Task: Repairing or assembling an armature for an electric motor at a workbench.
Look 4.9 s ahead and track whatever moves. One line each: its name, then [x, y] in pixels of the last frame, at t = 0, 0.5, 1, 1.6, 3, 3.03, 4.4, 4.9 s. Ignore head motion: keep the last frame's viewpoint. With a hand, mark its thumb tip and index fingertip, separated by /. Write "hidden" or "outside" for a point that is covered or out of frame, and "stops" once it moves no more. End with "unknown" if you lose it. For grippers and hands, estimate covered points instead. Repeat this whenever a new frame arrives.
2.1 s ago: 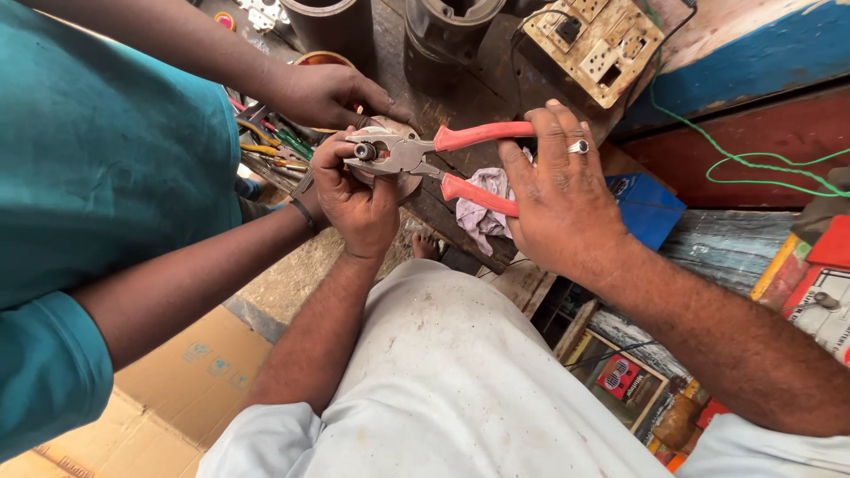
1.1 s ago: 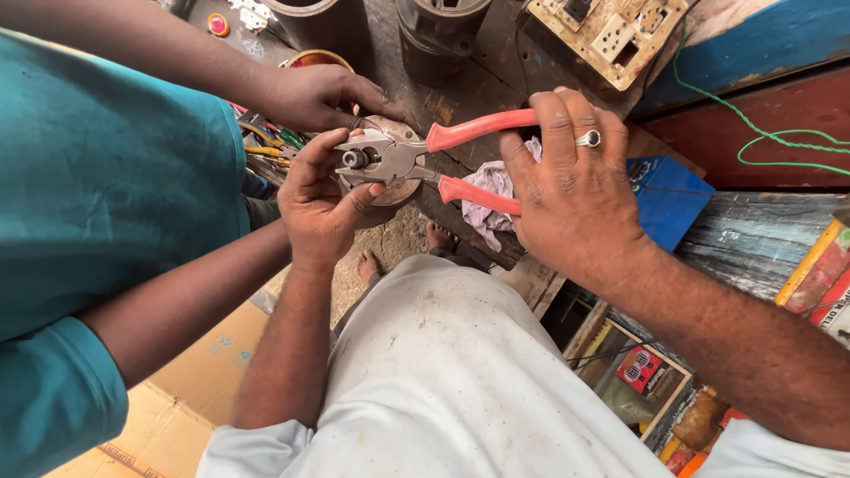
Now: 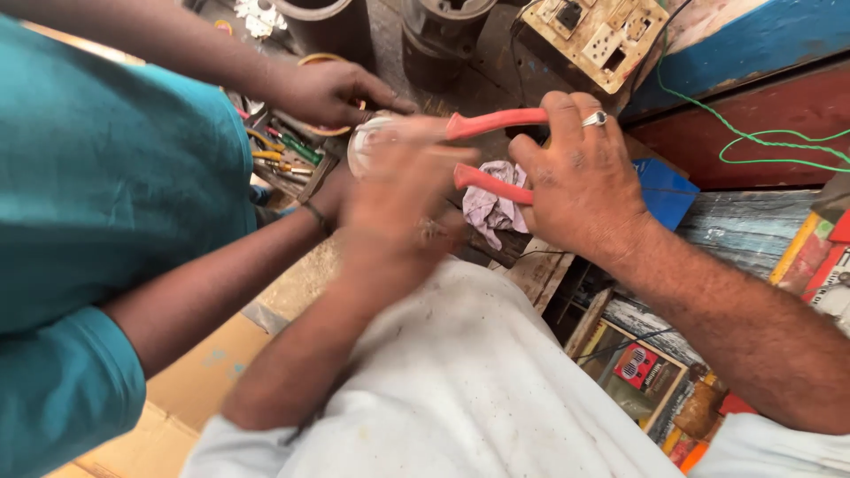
red-handled pliers: [458, 149] [434, 144] [438, 133] [447, 140] [483, 107] [483, 107] [469, 134] [463, 144]
motor armature with round metal flange: [376, 146] [376, 146] [376, 146] [376, 146] [356, 180] [356, 182] [367, 196] [370, 198]
left hand: [449, 195]/[450, 130] [523, 148]/[535, 102] [517, 152]/[524, 124] [526, 162]/[526, 134] [378, 160]/[345, 139] [379, 161]/[345, 139] [396, 173]/[361, 165] [392, 171]/[367, 166]
right hand: [510, 186]/[531, 151] [534, 217]/[576, 93] [539, 193]/[561, 114] [540, 207]/[551, 165] [561, 166]/[531, 88] [561, 165]/[531, 87] [560, 174]/[531, 91] [553, 175]/[500, 135]

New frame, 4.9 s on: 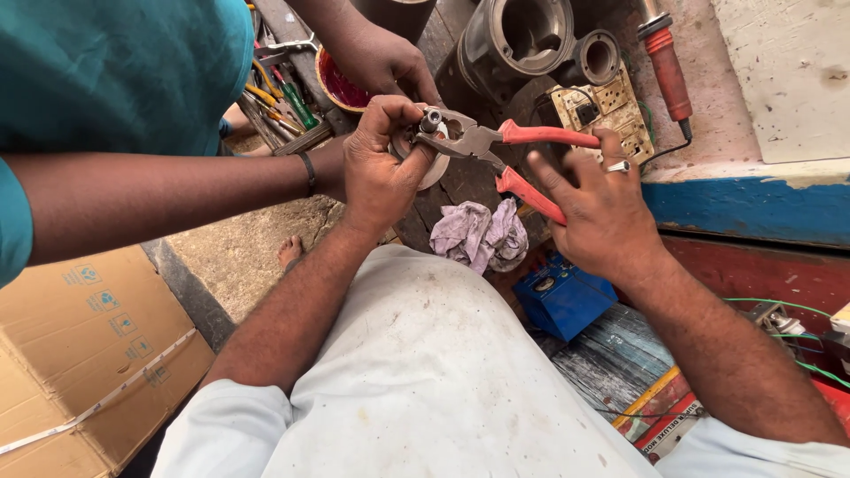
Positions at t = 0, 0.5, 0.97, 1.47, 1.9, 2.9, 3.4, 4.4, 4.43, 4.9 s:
red-handled pliers: [495, 150] [490, 146] [490, 143] [489, 143] [487, 139] [504, 124] [510, 123] [501, 117] [501, 117] [504, 100]
motor armature with round metal flange: [420, 143] [419, 143] [418, 142] [416, 146] [412, 144] [393, 140] stops
left hand: [438, 136]/[420, 118] [434, 139]/[419, 122] [435, 137]/[415, 122] [432, 144]/[411, 125] [431, 151]/[401, 122] [459, 159]/[432, 101] [463, 162]/[435, 102] [458, 158]/[429, 105] [459, 157]/[428, 104] [456, 152]/[418, 94]
right hand: [555, 213]/[533, 157] [547, 214]/[516, 184] [543, 201]/[524, 169] [548, 202]/[519, 175] [559, 190]/[524, 164] [562, 162]/[528, 149] [573, 155]/[534, 151] [560, 139]/[538, 46] [556, 138]/[536, 47] [540, 109]/[537, 38]

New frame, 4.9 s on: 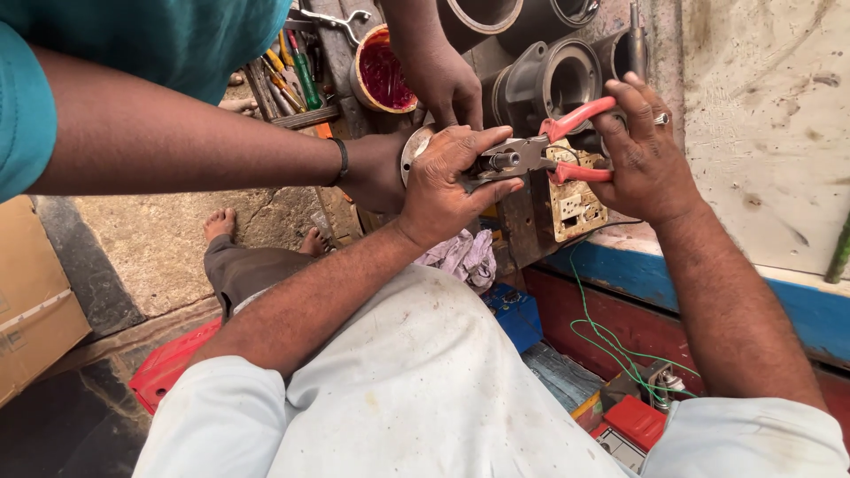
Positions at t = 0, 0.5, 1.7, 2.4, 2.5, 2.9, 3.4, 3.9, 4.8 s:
red-handled pliers: [545, 153] [543, 147] [539, 145] [539, 146] [539, 148] [538, 151] [511, 155] [512, 159] [502, 169]
left hand: [520, 189]/[507, 129] [518, 186]/[505, 130] [518, 187]/[504, 130] [516, 186]/[505, 131] [517, 187]/[506, 132] [560, 233]/[585, 200] [572, 155]/[569, 135] [565, 204]/[577, 150] [555, 223]/[577, 176]
right hand: [572, 170]/[593, 114] [586, 145]/[580, 101] [586, 152]/[574, 98] [563, 164]/[575, 118] [562, 171]/[579, 130] [566, 182]/[589, 156] [561, 206]/[602, 142] [558, 202]/[600, 144] [561, 209]/[595, 175]

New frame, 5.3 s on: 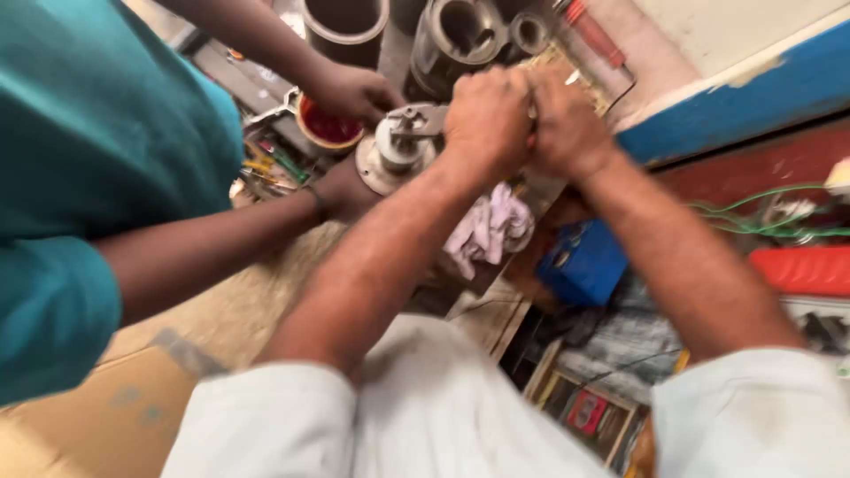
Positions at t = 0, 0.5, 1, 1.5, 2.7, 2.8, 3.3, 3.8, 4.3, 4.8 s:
red-handled pliers: [446, 122] [432, 88] [447, 63] [536, 128] [490, 165] [485, 158] [447, 137] [423, 119] [428, 113] [436, 102]
motor armature with round metal flange: [396, 150] [396, 150] [384, 99] [375, 94] [373, 99] [373, 99] [385, 101] stops
left hand: [507, 101]/[504, 67] [508, 115]/[505, 50] [393, 87]/[379, 37] [378, 70]/[383, 44] [363, 59]/[366, 37] [366, 59]/[369, 40] [375, 57]/[377, 44] [366, 56]/[371, 47] stops
right hand: [505, 113]/[516, 57] [499, 128]/[520, 60] [500, 119]/[507, 49] [529, 183]/[538, 123] [496, 206]/[488, 182] [496, 200]/[490, 174] [498, 204]/[473, 198] [472, 188]/[458, 183] [477, 182]/[465, 181] [489, 176]/[466, 167]

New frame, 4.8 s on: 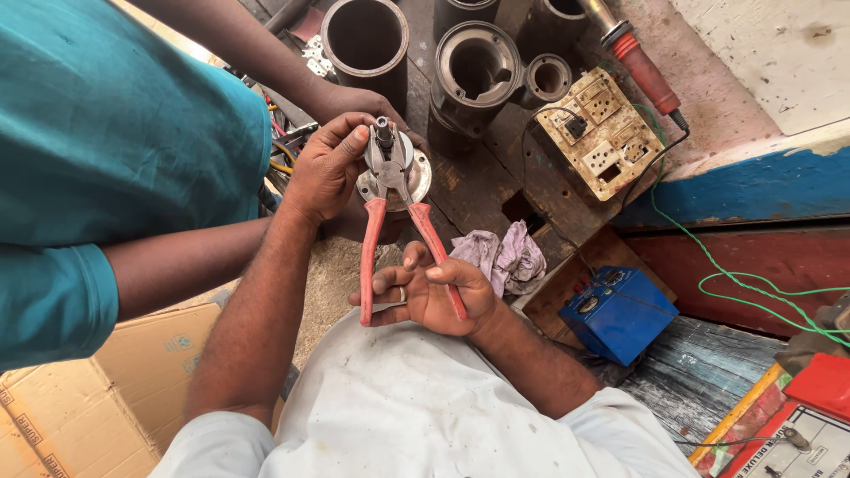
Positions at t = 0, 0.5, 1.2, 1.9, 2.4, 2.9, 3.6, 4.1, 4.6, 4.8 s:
left hand: [360, 130]/[373, 124] [367, 131]/[378, 127] [365, 131]/[378, 124] [363, 130]/[381, 127] [367, 130]/[383, 128] [370, 129]/[388, 129] [375, 129]/[393, 131] [400, 204]/[420, 191] [416, 207]/[425, 201] [414, 206]/[423, 201]
right hand: [436, 274]/[411, 264] [431, 281]/[372, 259] [454, 279]/[371, 251] [456, 278]/[378, 255] [442, 285]/[371, 256] [447, 288]/[375, 257] [429, 293]/[391, 277] [432, 291]/[411, 285] [451, 283]/[405, 289] [446, 281]/[405, 288]

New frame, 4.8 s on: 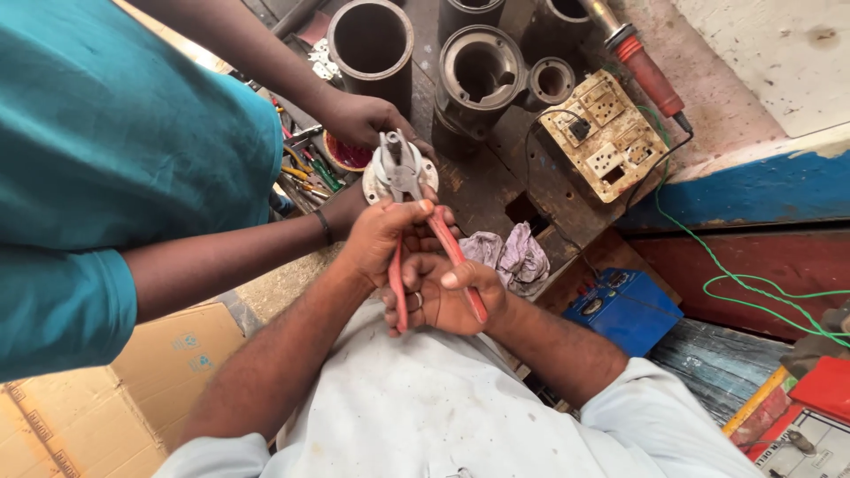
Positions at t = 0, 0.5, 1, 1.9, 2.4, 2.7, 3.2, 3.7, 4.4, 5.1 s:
red-handled pliers: [408, 200] [410, 195] [411, 197] [421, 181] [442, 163] [444, 162] [444, 161] [452, 166] [458, 173] [460, 176]
motor armature with round metal flange: [400, 169] [400, 169] [400, 169] [400, 169] [400, 169] [400, 169] [400, 169] [449, 131] [455, 136] [454, 138]
left hand: [423, 202]/[431, 198] [422, 201]/[441, 187] [422, 205]/[446, 188] [432, 192]/[452, 172] [450, 173]/[467, 154] [452, 171]/[466, 152] [452, 170]/[469, 153] [447, 153]/[413, 95] [452, 160]/[425, 95] [455, 162]/[421, 112]
right hand: [455, 277]/[414, 284] [462, 273]/[391, 269] [462, 281]/[385, 273] [471, 267]/[398, 252] [501, 240]/[423, 236] [506, 234]/[428, 235] [502, 237]/[436, 235] [510, 241]/[430, 239] [510, 257]/[454, 255] [507, 253]/[466, 255]

